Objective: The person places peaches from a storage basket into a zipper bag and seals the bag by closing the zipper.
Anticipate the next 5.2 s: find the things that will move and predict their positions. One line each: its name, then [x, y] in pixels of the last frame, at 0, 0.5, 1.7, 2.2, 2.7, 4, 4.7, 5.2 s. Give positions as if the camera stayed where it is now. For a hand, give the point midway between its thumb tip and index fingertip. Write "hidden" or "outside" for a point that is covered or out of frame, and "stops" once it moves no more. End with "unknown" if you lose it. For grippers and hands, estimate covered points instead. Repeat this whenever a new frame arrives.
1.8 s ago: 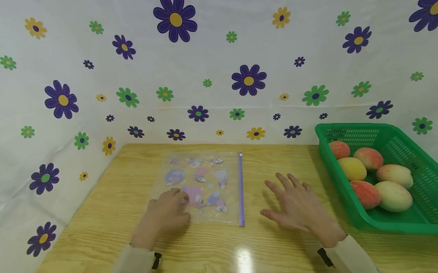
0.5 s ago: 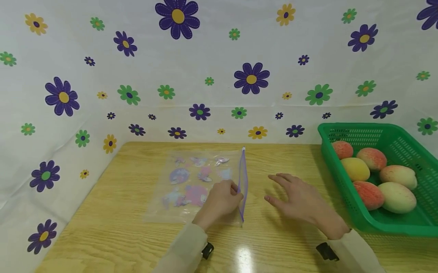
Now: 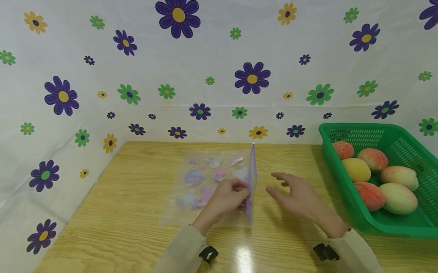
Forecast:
clear zipper bag with purple zip and cartoon print: [212, 187] [222, 188] [224, 190] [233, 179] [233, 182] [238, 177] [238, 178] [229, 183]
left hand: [242, 187] [251, 191] [243, 177] [231, 166] [234, 161] [229, 155] [233, 160] [233, 162]
right hand: [260, 178] [258, 173] [259, 175] [266, 170] [261, 173] [265, 165] [269, 158] [280, 156]

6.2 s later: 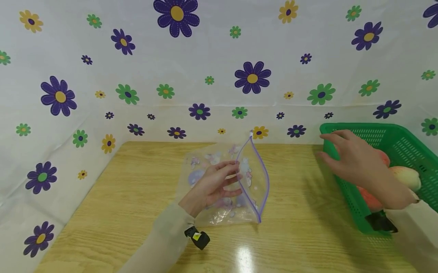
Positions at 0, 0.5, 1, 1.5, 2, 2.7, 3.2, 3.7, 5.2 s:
right hand: [306, 146] [314, 146] [327, 144] [336, 146] [337, 153] [334, 164] unknown

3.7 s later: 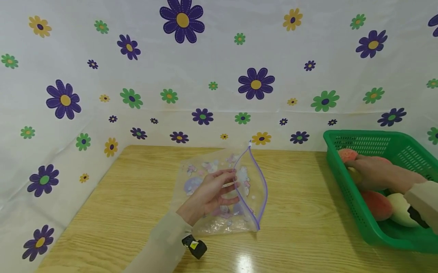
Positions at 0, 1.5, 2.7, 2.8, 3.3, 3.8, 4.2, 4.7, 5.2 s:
clear zipper bag with purple zip and cartoon print: [220, 190] [218, 191] [220, 190] [221, 190] [224, 190] [226, 190] [227, 190] stops
yellow peach with a red tip: [358, 177] [363, 174] [374, 156] [372, 156] [348, 153] [323, 157] [297, 161] [273, 173] [270, 180]
left hand: [228, 170] [227, 169] [232, 168] [232, 167] [235, 167] stops
right hand: [331, 176] [343, 174] [353, 159] [351, 158] [327, 153] [304, 159] [281, 163] [260, 174] [256, 181]

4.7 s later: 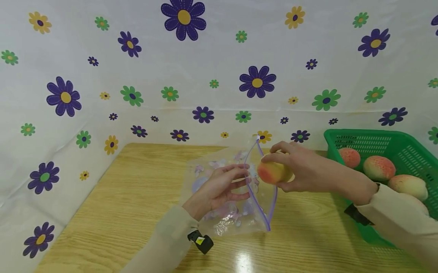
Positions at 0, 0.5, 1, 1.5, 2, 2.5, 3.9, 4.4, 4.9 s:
clear zipper bag with purple zip and cartoon print: [229, 190] [230, 191] [233, 192] [229, 190] [228, 187] [230, 182] [244, 179] [246, 181] [246, 182]
yellow peach with a red tip: [274, 171] [271, 178] [271, 189] [263, 185] [260, 183] [248, 192] [216, 206] hidden hidden
left hand: [239, 166] [238, 165] [236, 162] [233, 162] [232, 161] [230, 155] [241, 157] [246, 162] [246, 163]
right hand: [260, 173] [257, 180] [259, 190] [249, 180] [247, 175] [251, 172] [276, 155] [312, 147] [336, 152]

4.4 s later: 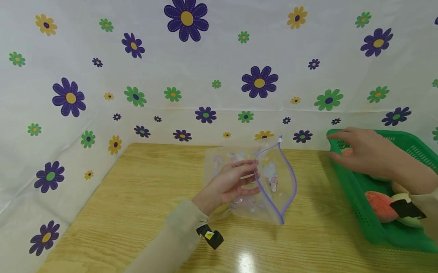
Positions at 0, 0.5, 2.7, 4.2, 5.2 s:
red and cream peach: [381, 206] [381, 206] hidden [378, 175] [371, 165]
right hand: [314, 147] [338, 152] unknown

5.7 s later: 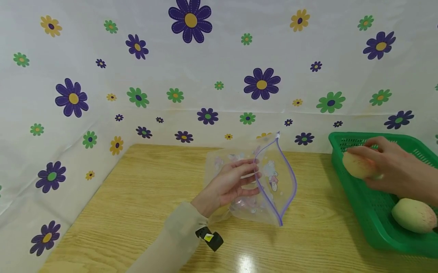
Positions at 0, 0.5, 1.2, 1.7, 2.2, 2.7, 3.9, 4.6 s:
red and cream peach: [360, 163] [342, 162] [318, 159] [296, 165] [284, 167] [282, 168] [249, 191] [238, 193]
left hand: [248, 161] [249, 161] [252, 158] [251, 159] [251, 159] [248, 158] [240, 154] [237, 146]
right hand: [341, 166] [324, 165] [298, 162] [280, 167] [268, 169] [266, 169] [262, 174] [261, 171]

